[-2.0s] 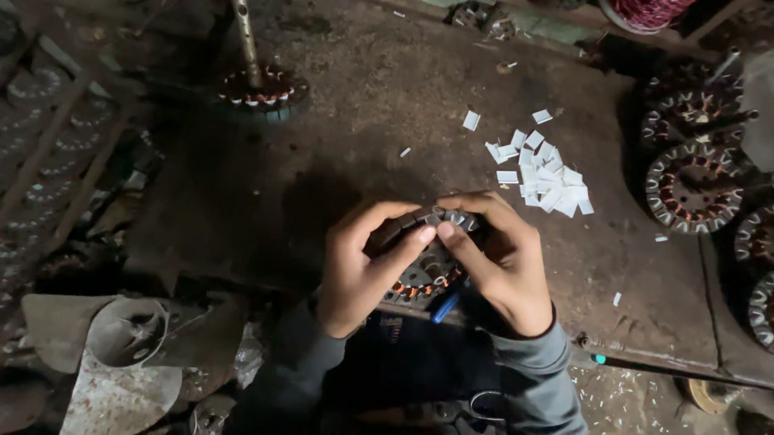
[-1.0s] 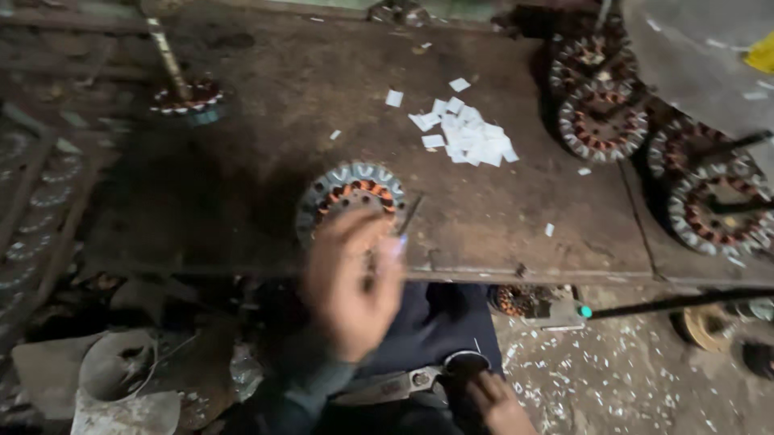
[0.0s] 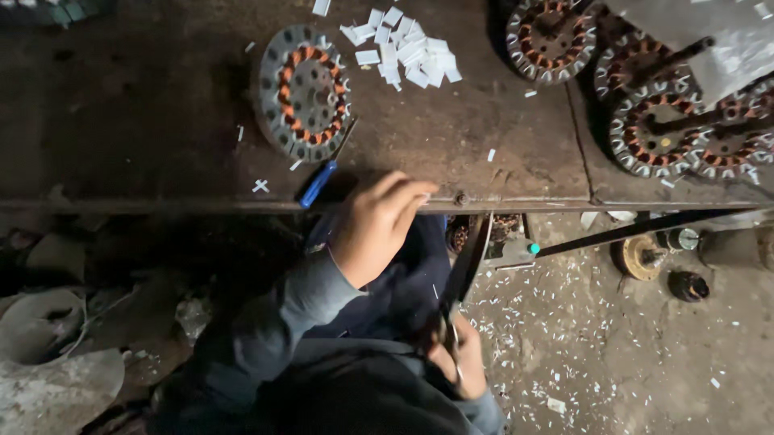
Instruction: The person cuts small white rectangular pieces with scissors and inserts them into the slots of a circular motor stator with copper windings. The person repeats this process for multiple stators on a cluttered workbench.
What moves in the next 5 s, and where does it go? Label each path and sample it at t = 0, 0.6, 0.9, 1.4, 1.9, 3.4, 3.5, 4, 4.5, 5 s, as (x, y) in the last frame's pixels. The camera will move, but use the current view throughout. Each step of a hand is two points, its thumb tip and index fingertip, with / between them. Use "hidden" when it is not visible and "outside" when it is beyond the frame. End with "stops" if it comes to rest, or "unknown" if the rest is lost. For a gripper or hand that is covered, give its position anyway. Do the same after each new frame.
motor stator with copper windings: (302, 94) (302, 94) (302, 94) (302, 94) (302, 94) (292, 139) (294, 147) (305, 164) (316, 171) (320, 162)
large metal scissors: (457, 296) (422, 256) (424, 256) (382, 322) (325, 296) stops
small white insulation piece: (427, 197) (416, 199) (411, 187) (373, 235) (377, 232) (252, 111) (264, 105) (274, 129) (278, 136) (284, 135)
left hand: (418, 203)/(428, 189) (403, 206)/(407, 198) (408, 191)/(409, 184) (364, 240)/(366, 225) (364, 241)/(363, 242) (229, 119)/(214, 79) (233, 124)/(210, 80) (250, 154)/(206, 120) (263, 166)/(217, 135) (275, 165)/(243, 140)
right hand: (426, 352)/(431, 325) (386, 275)/(403, 249) (395, 269)/(399, 259) (407, 346)/(404, 307) (384, 234)/(383, 225) (264, 128)/(273, 124) (268, 119)/(277, 115) (281, 142)/(289, 134) (282, 148)/(293, 138) (319, 143)/(316, 130)

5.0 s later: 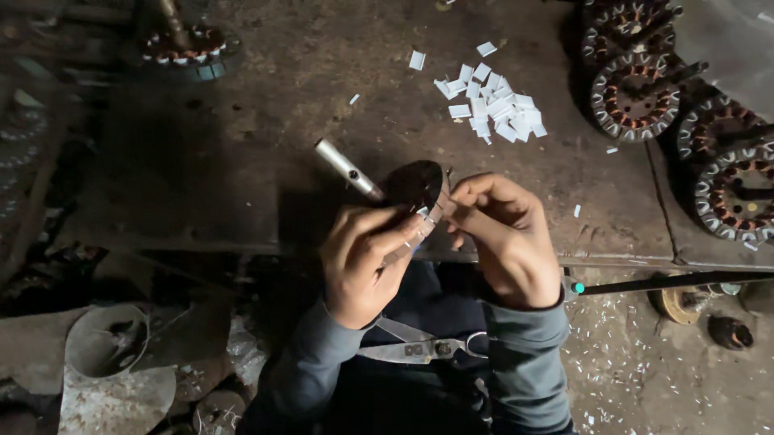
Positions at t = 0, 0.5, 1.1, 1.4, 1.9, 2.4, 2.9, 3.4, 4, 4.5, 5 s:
motor stator with copper windings: (414, 208) (351, 170) (399, 174) (393, 177) (390, 181) (378, 180) (377, 176) (436, 166) (413, 172) stops
blue-handled screwdriver: (427, 234) (427, 234) (452, 211) (459, 203) (452, 219) (443, 243) stops
small white insulation piece: (434, 204) (438, 203) (435, 244) (455, 234) hidden hidden hidden hidden hidden hidden hidden
left hand: (420, 230)/(413, 214) (343, 175)/(314, 142) (377, 177)/(358, 137) (369, 187)/(347, 141) (362, 198)/(331, 147) (364, 201)/(321, 143) (355, 183)/(325, 141) (420, 170)/(394, 133) (393, 178)/(371, 126) (388, 186)/(367, 143) (385, 185)/(363, 143)
right hand: (459, 211)/(458, 198) (438, 227)/(455, 208) (440, 277)/(423, 240) (451, 260)/(445, 238) (435, 240)/(448, 222) (450, 248)/(478, 234) (432, 253)/(461, 230) (412, 263)/(433, 239) (413, 261)/(438, 238) (405, 256)/(429, 246) (370, 234)/(396, 242)

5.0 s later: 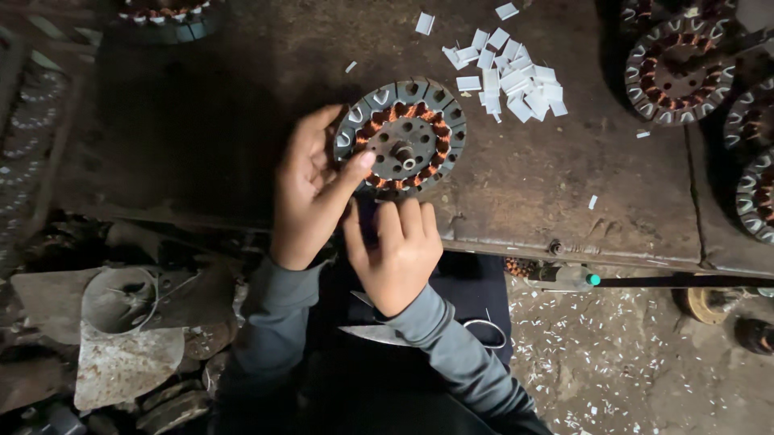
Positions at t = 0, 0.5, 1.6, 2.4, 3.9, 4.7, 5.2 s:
large metal scissors: (389, 332) (389, 332) (389, 332) (389, 332) (404, 334) (406, 341) (416, 365)
blue-handled screwdriver: (399, 221) (399, 221) (485, 260) (442, 225) stops
small white insulation piece: hidden hidden hidden hidden (335, 309) (345, 326) (400, 312)
left hand: (367, 156)/(345, 107) (366, 164)/(339, 106) (409, 124)/(399, 77) (428, 234)/(413, 195) (333, 322)/(328, 298) (346, 338)/(337, 319) (385, 319)/(387, 305)
right hand: (352, 209)/(377, 219) (341, 235)/(379, 221) (483, 294)/(504, 299) (489, 307)/(492, 291) (424, 395)/(432, 345) (407, 368)/(422, 371) (449, 366)/(444, 341)

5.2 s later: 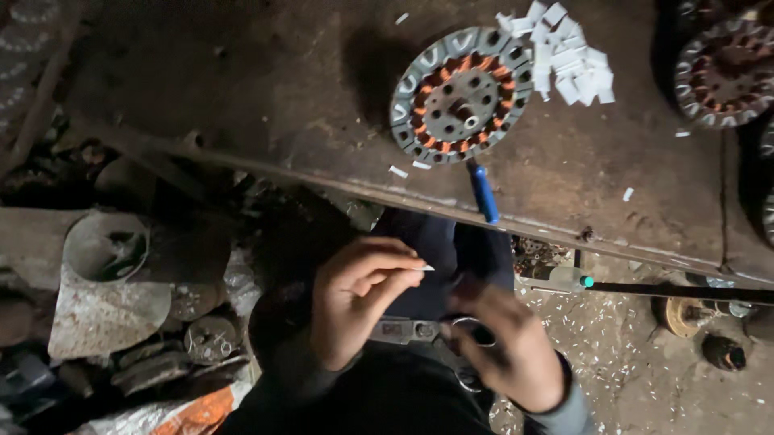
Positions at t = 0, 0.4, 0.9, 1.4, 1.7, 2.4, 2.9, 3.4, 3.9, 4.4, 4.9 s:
large metal scissors: (423, 330) (412, 326) (412, 326) (412, 326) (412, 326) (412, 326) (412, 326) (412, 326) (412, 326) (412, 326) (401, 335)
small white insulation piece: (424, 268) (456, 238) (451, 210) (457, 133) (481, 37) (467, 33) (488, 31) hidden hidden hidden hidden
left hand: (408, 274)/(412, 259) (450, 246)/(445, 244) (436, 216)/(440, 202) (437, 126)/(436, 102) (449, 29)/outside (456, 49)/(457, 15) (477, 42)/(474, 18) (441, 13)/outside outside (619, 245)/(636, 200) (553, 246)/(573, 235)
right hand: (459, 333)/(458, 308) (471, 243)/(470, 231) (454, 225)/(465, 212) (464, 149)/(475, 146) (492, 46)/(507, 48) (492, 31)/(510, 38) (495, 47)/(499, 37) (548, 74)/(569, 60) (546, 153)/(559, 121) (526, 324)/(541, 313) (446, 374)/(449, 354)

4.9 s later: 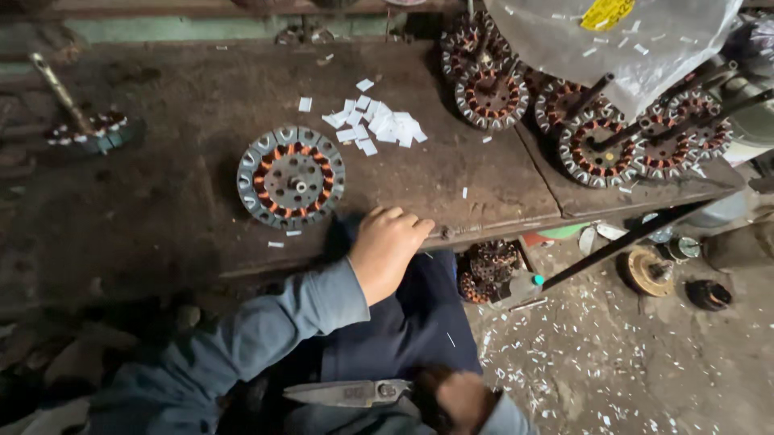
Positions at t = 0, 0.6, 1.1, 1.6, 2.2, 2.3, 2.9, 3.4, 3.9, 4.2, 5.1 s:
large metal scissors: (381, 391) (447, 387) (438, 327) (424, 313) (434, 311) (436, 310) (441, 309) (419, 379) (363, 358) stops
small white insulation piece: hidden hidden (410, 175) (398, 179) (424, 239) (431, 235) (426, 219) (387, 298) (390, 293) (370, 287) (298, 147)
left hand: (413, 243)/(423, 228) (405, 170)/(404, 160) (407, 173)/(411, 165) (420, 193)/(418, 183) (425, 240)/(425, 231) (425, 240)/(425, 232) (424, 226)/(423, 217) (375, 305)/(373, 291) (375, 295)/(371, 294) (363, 296)/(355, 299) (265, 147)/(269, 134)
right hand: (440, 410)/(435, 390) outside/(473, 423) (439, 371)/(424, 373) (409, 355)/(405, 344) (400, 348)/(407, 311) (403, 349)/(407, 314) (415, 350)/(409, 339) (449, 415)/(431, 359) (403, 305)/(399, 296) (384, 294)/(380, 289) (310, 147)/(315, 148)

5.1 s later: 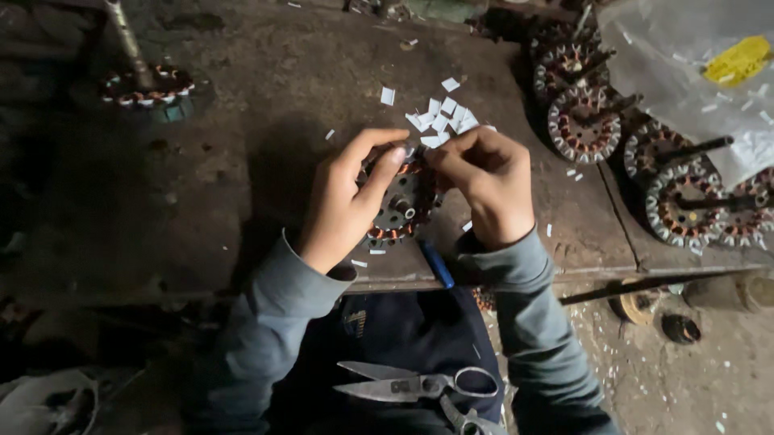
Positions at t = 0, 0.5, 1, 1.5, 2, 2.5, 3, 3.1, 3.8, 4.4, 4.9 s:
motor stator with copper windings: (399, 199) (415, 204) (426, 208) (429, 195) (410, 206) (410, 206) (410, 206) (410, 206) (410, 206) (410, 206) (420, 213)
large metal scissors: (429, 385) (429, 385) (429, 385) (429, 385) (438, 387) (466, 354) (400, 342) (401, 346) (441, 417) stops
small white insulation piece: (423, 152) (429, 169) (457, 175) (453, 196) (391, 284) (332, 304) (367, 326) (361, 329) (435, 325) (429, 306) (449, 185)
left hand: (401, 152)/(404, 134) (403, 193)/(403, 165) (405, 191)/(417, 165) (418, 209)/(431, 183) (394, 293)/(395, 273) (337, 317)/(330, 295) (357, 346)/(349, 331) (361, 342)/(352, 328) (425, 337)/(425, 322) (422, 314)/(408, 318) (431, 179)/(417, 140)
right hand: (439, 156)/(445, 159) (446, 171)/(450, 169) (466, 159)/(455, 169) (473, 203)/(475, 201) (486, 406)/(479, 370) (453, 417)/(462, 383) (403, 383)/(414, 359) (417, 375)/(425, 369) (455, 353)/(454, 329) (432, 321)/(431, 306) (455, 201)/(463, 201)

